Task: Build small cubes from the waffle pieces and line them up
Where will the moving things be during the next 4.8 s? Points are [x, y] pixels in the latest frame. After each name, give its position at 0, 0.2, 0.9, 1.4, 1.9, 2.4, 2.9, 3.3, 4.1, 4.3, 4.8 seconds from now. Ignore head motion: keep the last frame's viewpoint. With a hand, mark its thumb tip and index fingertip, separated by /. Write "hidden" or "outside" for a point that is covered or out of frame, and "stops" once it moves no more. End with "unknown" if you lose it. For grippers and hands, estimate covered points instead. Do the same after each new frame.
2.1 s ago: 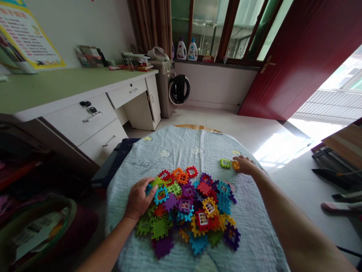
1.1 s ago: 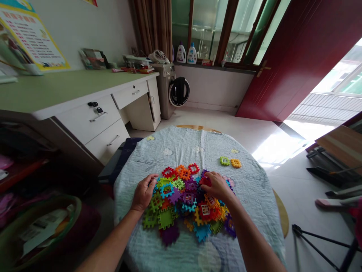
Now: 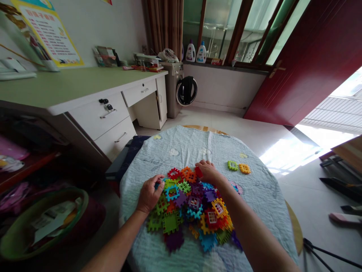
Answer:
red waffle piece: [199, 172] [198, 172] [218, 162] stops
right hand: [202, 178]/[196, 168] [201, 178]/[197, 170] [218, 168]/[215, 158] [221, 166]/[216, 156] [221, 168]/[217, 161] [220, 169]/[216, 161] [220, 169]/[216, 160] [229, 159]/[223, 150] [229, 169]/[223, 160] [220, 168]/[216, 158] [222, 168]/[217, 160]

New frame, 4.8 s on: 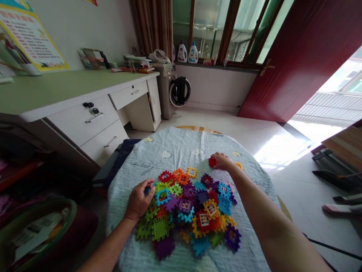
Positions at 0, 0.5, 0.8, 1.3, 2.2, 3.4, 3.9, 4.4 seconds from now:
left hand: [154, 187]/[155, 183] [154, 187]/[155, 183] [153, 187]/[155, 182] [156, 188]/[157, 181] [159, 180]/[162, 176] [191, 170]/[196, 163] [152, 175]/[152, 168] [153, 177]/[154, 170]
right hand: [214, 168]/[210, 160] [218, 162]/[215, 152] [231, 174]/[229, 170] [229, 188]/[225, 185] [233, 186]/[231, 184] [233, 186]/[231, 186] [228, 189]/[226, 186] [229, 189]/[225, 188]

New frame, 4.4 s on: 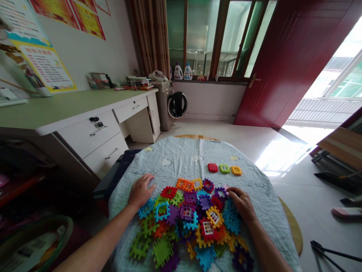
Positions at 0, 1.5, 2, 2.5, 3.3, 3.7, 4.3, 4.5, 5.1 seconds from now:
orange waffle piece: [187, 185] [187, 185] [184, 183] [180, 183] [199, 168] stops
right hand: [229, 192]/[226, 192] [210, 190]/[205, 193] [185, 185]/[187, 177] [180, 189]/[181, 183] [201, 173]/[197, 167] [202, 173]/[196, 165] [201, 174]/[199, 167] [201, 173]/[199, 166] [227, 169]/[227, 166]

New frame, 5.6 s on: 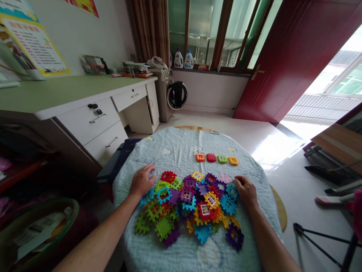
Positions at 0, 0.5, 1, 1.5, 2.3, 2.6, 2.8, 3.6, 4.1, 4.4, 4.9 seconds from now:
dark purple waffle piece: [211, 179] [211, 179] [211, 179] [211, 179] [211, 179] [211, 179] [211, 179] [211, 178] [212, 176] [202, 176] [201, 179]
left hand: [154, 175]/[155, 170] [153, 174]/[154, 172] [152, 174]/[154, 172] [191, 186]/[188, 180] [184, 179]/[183, 177] [202, 195]/[203, 186] [202, 196]/[204, 186] [194, 192]/[200, 178] [199, 180]/[201, 179] [198, 184]/[197, 175] [198, 187]/[203, 173]
right hand: [236, 180]/[234, 180] [236, 181]/[234, 180] [235, 181]/[234, 180] [235, 181]/[234, 180] [233, 181]/[232, 180] [230, 178]/[228, 177] [217, 179]/[216, 177] [211, 180]/[211, 174] [210, 179]/[210, 171] [203, 181]/[202, 172] [203, 181]/[201, 172]

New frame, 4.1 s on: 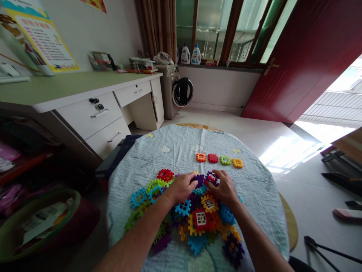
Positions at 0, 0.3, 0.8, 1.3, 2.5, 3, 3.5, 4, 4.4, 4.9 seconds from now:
dark purple waffle piece: [212, 178] [200, 179] [199, 181] [197, 181] [189, 155] stops
left hand: [197, 182]/[199, 181] [195, 186]/[196, 176] [195, 189]/[202, 175] [195, 188]/[200, 178] [187, 161]/[190, 154] [189, 162]/[190, 154] [179, 163]/[179, 149] [159, 181]/[160, 176] [156, 179]/[157, 176] [155, 179]/[157, 176]
right hand: [210, 182]/[211, 172] [202, 184]/[201, 174] [202, 184]/[200, 173] [218, 179]/[217, 172] [222, 180]/[220, 176] [223, 181]/[220, 177] [225, 182]/[222, 178] [223, 190]/[220, 186] [225, 192]/[215, 187] [230, 184]/[223, 179]

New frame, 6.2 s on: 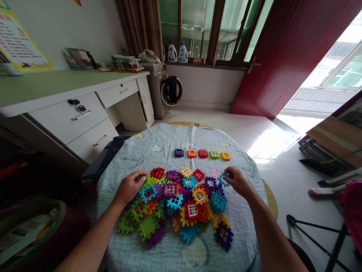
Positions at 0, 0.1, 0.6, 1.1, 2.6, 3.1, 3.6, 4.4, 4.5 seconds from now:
light blue waffle piece: [224, 180] [228, 172] [220, 179] [218, 181] [218, 174] [194, 177] [189, 180] [168, 152] [168, 152]
left hand: [146, 177]/[147, 175] [146, 177]/[147, 175] [145, 177]/[147, 175] [145, 178]/[147, 175] [149, 173]/[150, 169] [159, 158]/[163, 156] [186, 188]/[191, 176] [165, 160]/[168, 149] [165, 159]/[168, 150]
right hand: [225, 178]/[224, 177] [226, 173]/[226, 171] [218, 198]/[220, 192] [219, 188]/[219, 188] [217, 180]/[218, 165] [198, 184]/[196, 165] [193, 187]/[192, 163] [212, 177]/[213, 166] [213, 177]/[213, 166]

